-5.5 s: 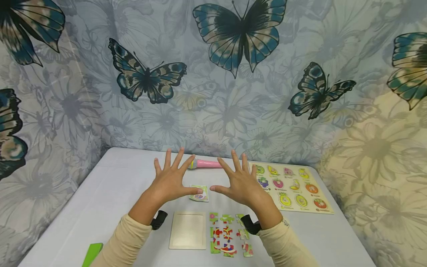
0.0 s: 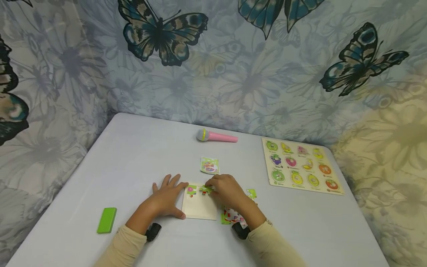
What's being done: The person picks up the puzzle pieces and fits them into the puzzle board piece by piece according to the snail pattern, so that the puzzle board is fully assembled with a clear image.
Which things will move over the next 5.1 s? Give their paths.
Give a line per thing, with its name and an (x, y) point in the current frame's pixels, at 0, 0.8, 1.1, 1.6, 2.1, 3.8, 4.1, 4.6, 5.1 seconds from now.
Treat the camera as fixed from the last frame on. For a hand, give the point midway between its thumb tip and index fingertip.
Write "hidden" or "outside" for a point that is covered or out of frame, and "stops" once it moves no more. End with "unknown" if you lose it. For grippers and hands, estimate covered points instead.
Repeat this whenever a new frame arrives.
green corner puzzle piece with white clouds: (252, 194) (252, 194) (252, 194) (251, 192) (253, 194) (208, 192) stops
right hand: (214, 192) (207, 193) (214, 191) (253, 193) (259, 196) (216, 193) (218, 194) (232, 204) (232, 205)

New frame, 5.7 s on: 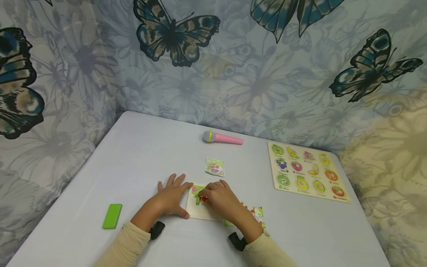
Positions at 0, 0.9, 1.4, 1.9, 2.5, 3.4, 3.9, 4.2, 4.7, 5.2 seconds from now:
red snail shell center puzzle piece: (243, 209) (243, 209) (242, 209) (242, 209) (238, 206) (203, 199) stops
right hand: (210, 199) (203, 200) (228, 203) (248, 210) (243, 209) (211, 202) (215, 202) (243, 205) (267, 212) (267, 213)

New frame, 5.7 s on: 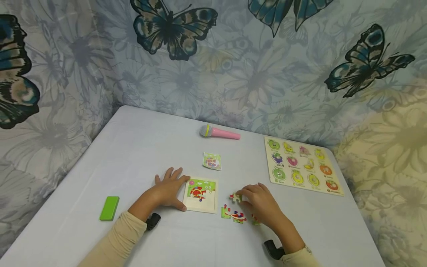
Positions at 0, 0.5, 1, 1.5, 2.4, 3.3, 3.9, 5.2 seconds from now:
pale green edge puzzle piece with red tab: (236, 197) (209, 194) stops
green corner puzzle piece with grass: (225, 212) (225, 212) (225, 212) (225, 212) (205, 206) (191, 201) stops
red and purple striped puzzle piece: (239, 217) (239, 217) (239, 217) (239, 217) (239, 217) (239, 217) hidden (206, 201)
right hand: (245, 202) (218, 199) (217, 199) (229, 209) (214, 209) (199, 203) (227, 208) (215, 204)

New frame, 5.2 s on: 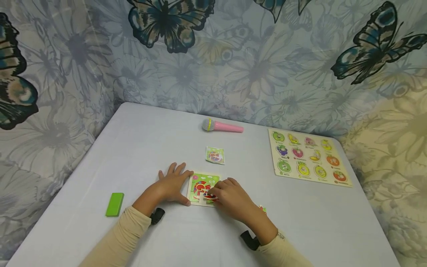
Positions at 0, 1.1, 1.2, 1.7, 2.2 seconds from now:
green corner puzzle piece with red mushrooms: (262, 211) hidden hidden (262, 211) (244, 204)
right hand: (218, 200) (226, 205) (238, 206) (267, 215) (250, 207)

